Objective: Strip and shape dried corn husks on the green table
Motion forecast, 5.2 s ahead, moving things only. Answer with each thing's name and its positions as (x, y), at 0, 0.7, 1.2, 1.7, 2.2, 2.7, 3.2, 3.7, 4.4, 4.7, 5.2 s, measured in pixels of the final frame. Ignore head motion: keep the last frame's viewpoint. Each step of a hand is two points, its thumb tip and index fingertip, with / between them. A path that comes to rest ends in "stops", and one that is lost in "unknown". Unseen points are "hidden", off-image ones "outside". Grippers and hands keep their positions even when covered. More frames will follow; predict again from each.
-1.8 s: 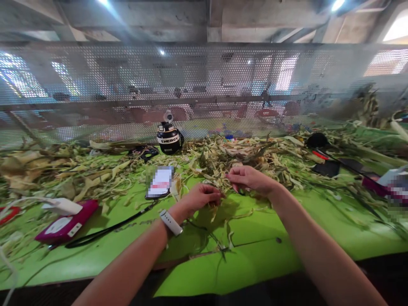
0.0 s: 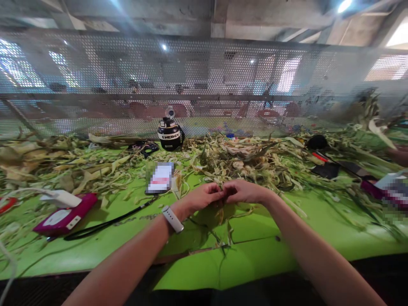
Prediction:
left hand: (229, 194)/(221, 198) (228, 201)/(221, 197) (224, 203)/(224, 197) (228, 205)/(225, 203) (226, 206)/(223, 201) (225, 200)/(224, 199) (223, 199)/(224, 195) (223, 203)/(224, 200) (219, 199)/(224, 198) stops
right hand: (227, 203)/(228, 201) (228, 207)/(228, 200) (230, 205)/(232, 202) (231, 200)/(232, 199) (230, 201)/(231, 200) (230, 204)/(231, 202) (228, 208)/(229, 206) (227, 201)/(228, 201) (230, 197)/(224, 195) (231, 199)/(223, 195) (230, 196)/(218, 193)

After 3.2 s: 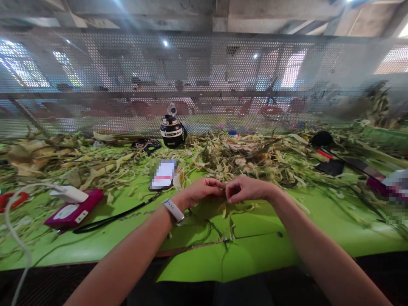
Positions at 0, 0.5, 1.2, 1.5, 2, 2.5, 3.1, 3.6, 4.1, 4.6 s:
left hand: (226, 196)/(226, 191) (226, 199)/(226, 196) (221, 195)/(227, 195) (221, 193)/(225, 194) (221, 193)/(221, 189) (220, 194)/(222, 190) (219, 207)/(221, 208) (221, 193)/(220, 192) (222, 189)/(219, 191) (222, 193)/(215, 198)
right hand: (230, 204)/(231, 202) (229, 197)/(230, 197) (232, 193)/(226, 192) (234, 195)/(225, 192) (232, 192)/(220, 190) (226, 191)/(224, 190) (237, 191)/(238, 192) (232, 184)/(232, 183) (228, 179)/(231, 180) (222, 188)/(224, 190)

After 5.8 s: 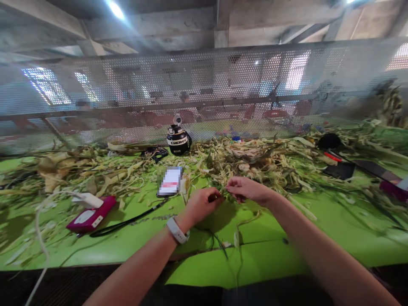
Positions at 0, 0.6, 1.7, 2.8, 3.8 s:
left hand: (224, 199)/(221, 201) (229, 201)/(228, 210) (224, 193)/(226, 195) (220, 188)/(219, 193) (222, 193)/(222, 192)
right hand: (223, 190)/(230, 191) (221, 190)/(226, 192) (224, 184)/(229, 189) (219, 195)/(222, 198) (228, 188)/(228, 190)

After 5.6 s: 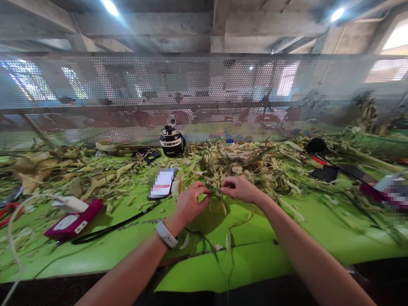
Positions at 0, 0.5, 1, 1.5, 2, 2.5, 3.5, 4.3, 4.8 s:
small bundle of corn husk strips: (216, 195) (216, 195) (219, 194) (220, 198) (223, 203) (226, 204) (214, 188) (215, 187) (208, 183)
left hand: (208, 197)/(211, 196) (208, 198)/(210, 197) (209, 196)/(215, 193) (206, 202)/(214, 203) (210, 211)/(212, 219) (211, 213)/(216, 220) (212, 190)/(209, 181) (212, 191)/(211, 184) (205, 185)/(203, 181)
right hand: (220, 191)/(223, 193) (221, 191)/(223, 193) (228, 188)/(231, 188) (234, 173)/(240, 176) (225, 174)/(232, 180) (224, 177)/(231, 182) (233, 163)/(236, 171) (217, 176)/(219, 183) (236, 164)/(237, 171)

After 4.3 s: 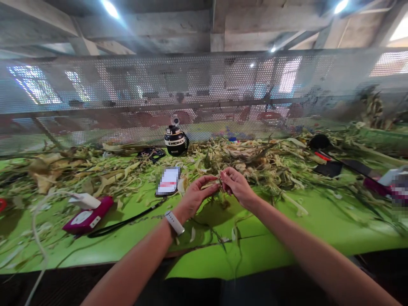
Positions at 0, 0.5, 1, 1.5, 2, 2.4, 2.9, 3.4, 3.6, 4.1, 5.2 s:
small bundle of corn husk strips: (220, 183) (213, 180) (208, 179) (207, 178) (207, 179) (207, 179) (207, 178) (207, 178) (206, 178) (207, 180) (211, 181)
black-handled scissors: (243, 187) (243, 187) (243, 187) (243, 187) (243, 187) (243, 185) (249, 181) (249, 174) (241, 184) (231, 190) (228, 190)
left hand: (218, 187)/(216, 180) (210, 181)/(208, 178) (204, 175)/(202, 173) (204, 175)/(203, 173) (204, 176)/(203, 174) (205, 177)/(204, 175) (206, 176)/(204, 175) (205, 175)/(203, 175) (204, 174)/(203, 174) (208, 178)/(207, 178) (210, 179)/(209, 180)
right hand: (221, 172)/(223, 179) (240, 161)/(241, 168) (247, 182)/(244, 177) (234, 176)/(228, 169) (246, 190)/(247, 185) (246, 189)/(247, 183) (254, 184)/(254, 184) (247, 179)/(249, 176) (237, 188)/(241, 186) (226, 195)/(232, 192) (220, 190)/(231, 193)

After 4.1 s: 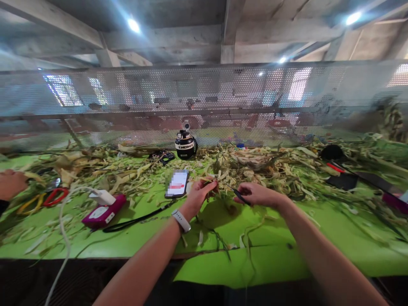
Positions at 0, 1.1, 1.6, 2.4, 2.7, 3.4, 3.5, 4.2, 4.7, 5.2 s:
small bundle of corn husk strips: (216, 184) (220, 186) (218, 185) (218, 183) (217, 182) (209, 177) (208, 177) (210, 178) (215, 180) (216, 181)
black-handled scissors: (240, 196) (237, 196) (236, 195) (236, 193) (236, 191) (225, 201) (224, 202) (230, 198) stops
left hand: (218, 183)/(216, 183) (219, 184)/(218, 185) (218, 183)/(216, 183) (216, 182)/(215, 181) (215, 181)/(215, 180) (211, 180)/(208, 170) (210, 178)/(207, 169) (210, 180)/(209, 170) (213, 183)/(213, 173) (215, 184)/(215, 173)
right hand: (234, 201)/(240, 199) (229, 195)/(239, 199) (228, 195)/(239, 197) (228, 192)/(239, 196) (229, 190)/(241, 193) (223, 206)/(231, 213) (224, 209)/(232, 214) (229, 200)/(236, 208) (224, 203)/(233, 210) (225, 202)/(233, 209)

